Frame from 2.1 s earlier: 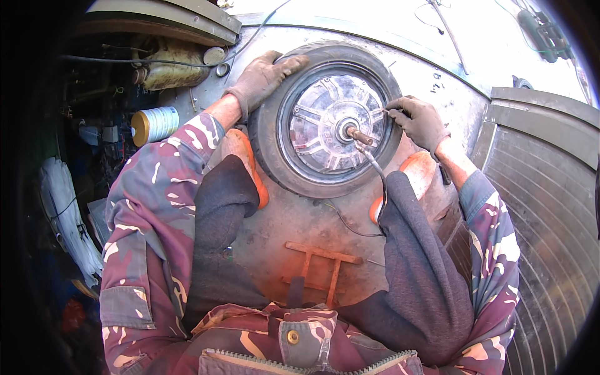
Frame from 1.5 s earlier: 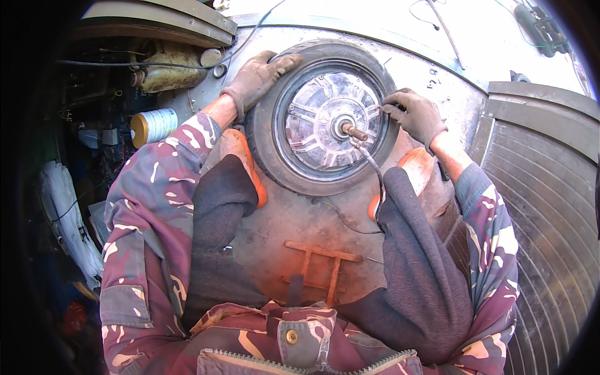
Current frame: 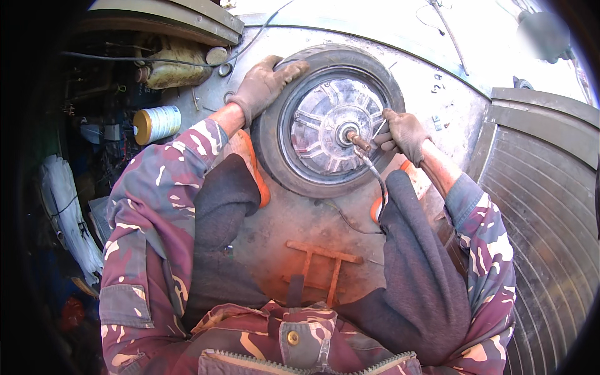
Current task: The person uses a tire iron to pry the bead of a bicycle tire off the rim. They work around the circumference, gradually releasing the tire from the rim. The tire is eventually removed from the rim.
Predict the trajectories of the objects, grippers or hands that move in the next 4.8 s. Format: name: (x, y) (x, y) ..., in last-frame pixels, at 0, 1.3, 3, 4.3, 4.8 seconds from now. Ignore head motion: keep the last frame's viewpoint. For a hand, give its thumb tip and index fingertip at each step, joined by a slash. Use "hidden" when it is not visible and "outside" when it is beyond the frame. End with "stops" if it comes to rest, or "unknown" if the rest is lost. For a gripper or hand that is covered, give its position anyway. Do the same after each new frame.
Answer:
small metal hex key: (380, 128) (376, 129) (382, 142) stops
right hand: (385, 110)/(380, 126) (382, 116)/(385, 124) (389, 124)/(388, 134) (380, 145)/(387, 147) (384, 146)/(389, 143)

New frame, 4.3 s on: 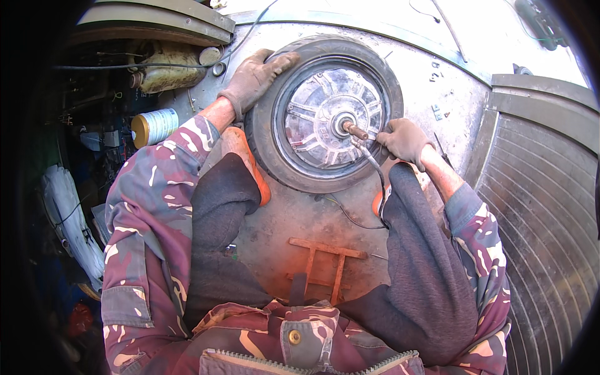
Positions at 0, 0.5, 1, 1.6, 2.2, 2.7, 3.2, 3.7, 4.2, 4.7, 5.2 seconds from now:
small metal hex key: (374, 133) (376, 133) (376, 134) (375, 134) (373, 134) (373, 135) (373, 136) (373, 141) (372, 142) (372, 150) (372, 151)
left hand: (288, 66)/(288, 58) (271, 71)/(291, 56) (271, 72)/(291, 56) (271, 74)/(292, 57) (278, 69)/(292, 57) (277, 69)/(294, 56) (281, 67)/(296, 59) (271, 70)/(290, 56) (276, 71)/(292, 60) (274, 70)/(286, 61) (279, 72)/(287, 66)
right hand: (378, 137)/(386, 139) (383, 138)/(388, 135) (383, 140)/(388, 136) (383, 142)/(385, 137) (377, 141)/(381, 143) (380, 138)/(390, 140) (380, 139)/(387, 150) (382, 138)/(388, 154) (379, 132)/(370, 148) stops

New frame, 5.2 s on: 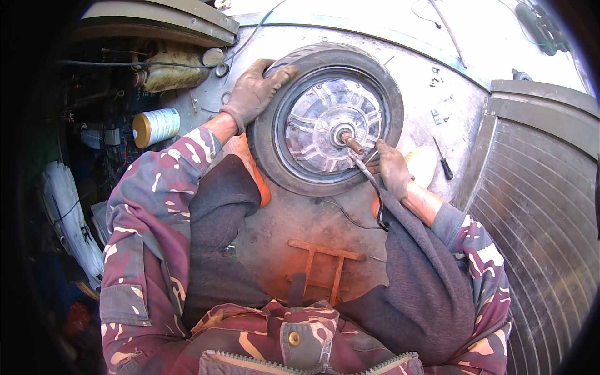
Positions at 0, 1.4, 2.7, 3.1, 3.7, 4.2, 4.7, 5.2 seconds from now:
small metal hex key: (371, 156) (376, 118) (377, 142) (376, 143) (373, 143) (369, 146) stops
left hand: (282, 76)/(290, 70) (286, 71)/(296, 57) (288, 68)/(303, 51) (289, 70)/(304, 51) (308, 66)/(291, 53) (300, 69)/(295, 51) (296, 68)/(294, 53) (297, 69)/(304, 57)
right hand: (379, 138)/(367, 151) (377, 119)/(383, 121) (380, 145)/(385, 146) (381, 148)/(386, 148) (376, 150)/(382, 147) (374, 146)/(385, 153) (374, 144)/(375, 159) (375, 142)/(368, 159)

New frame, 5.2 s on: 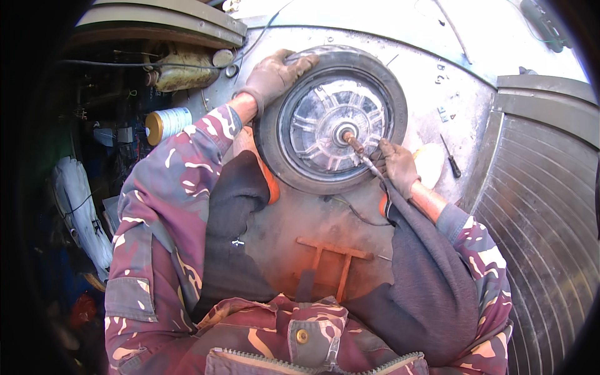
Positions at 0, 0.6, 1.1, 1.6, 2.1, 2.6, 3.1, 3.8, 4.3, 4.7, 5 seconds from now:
small metal hex key: (375, 142) (375, 155) (382, 116) (384, 104) (392, 128) (388, 132) (386, 132) (379, 140) (379, 148) stops
left hand: (303, 68)/(309, 56) (303, 71)/(308, 62) (259, 100)/(266, 83) (279, 80)/(284, 71) (285, 73)/(286, 67) (283, 66)/(284, 66) (292, 67)/(278, 61) (287, 70)/(284, 65) (283, 81)/(291, 69) (288, 96)/(290, 81) (296, 79)/(278, 71)
right hand: (382, 139)/(375, 157) (384, 137)/(370, 158) (383, 114)/(383, 128) (386, 105)/(392, 109) (395, 131)/(398, 135) (392, 136)/(396, 137) (388, 137)/(394, 134) (384, 128)/(375, 140) (387, 129)/(379, 145) stops

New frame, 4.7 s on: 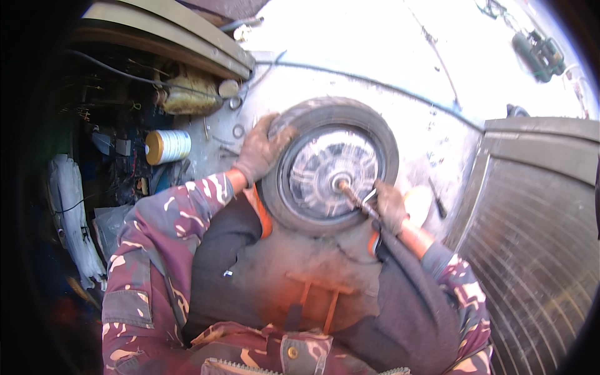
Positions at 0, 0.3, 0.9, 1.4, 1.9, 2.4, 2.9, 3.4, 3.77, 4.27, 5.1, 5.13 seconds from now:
small metal hex key: (369, 195) (370, 195) (368, 160) (369, 158) (371, 156) (372, 153) (372, 151) (382, 167) (377, 180) stops
left hand: (288, 138)/(291, 123) (297, 122)/(280, 111) (269, 165)/(265, 148) (280, 140)/(292, 130) (280, 135)/(289, 121) (278, 131)/(297, 118) (277, 129)/(295, 115) (278, 126)/(296, 112) (289, 123)/(296, 113) stops
right hand: (376, 178)/(371, 194) (378, 178)/(369, 192) (369, 157)/(377, 167) (373, 157)/(380, 173) (372, 151)/(373, 171) (373, 156)/(377, 162) (374, 153)/(374, 160) (385, 167)/(386, 169) (382, 182)/(382, 179) (381, 185)/(382, 180) stops

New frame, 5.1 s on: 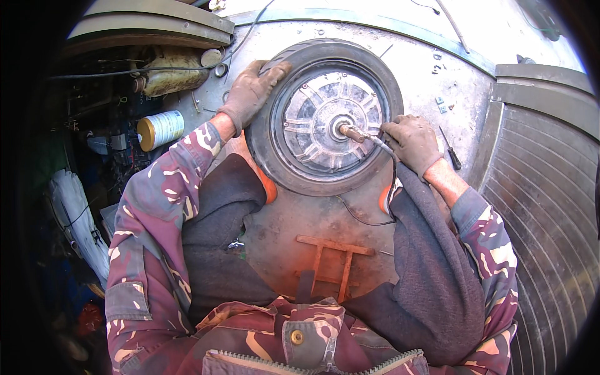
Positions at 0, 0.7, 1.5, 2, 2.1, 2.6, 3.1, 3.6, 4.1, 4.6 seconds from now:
small metal hex key: (379, 128) (377, 132) (374, 133) (378, 125) (377, 117) (380, 113) (378, 139) (376, 141) stops
left hand: (276, 77)/(284, 66) (270, 80)/(286, 66) (284, 67)/(271, 65) (267, 86)/(267, 75) (258, 93)/(261, 81) (265, 79)/(269, 67) (270, 72)/(270, 63) (275, 67)/(268, 60) stops
right hand: (389, 136)/(387, 130) (384, 133)/(395, 138) (380, 133)/(387, 148) (379, 127)/(384, 132) (379, 120)/(385, 124) (384, 116)/(387, 117) (389, 142)/(388, 140) (381, 147)/(384, 146) (384, 147)/(384, 143) (380, 147)/(389, 147)

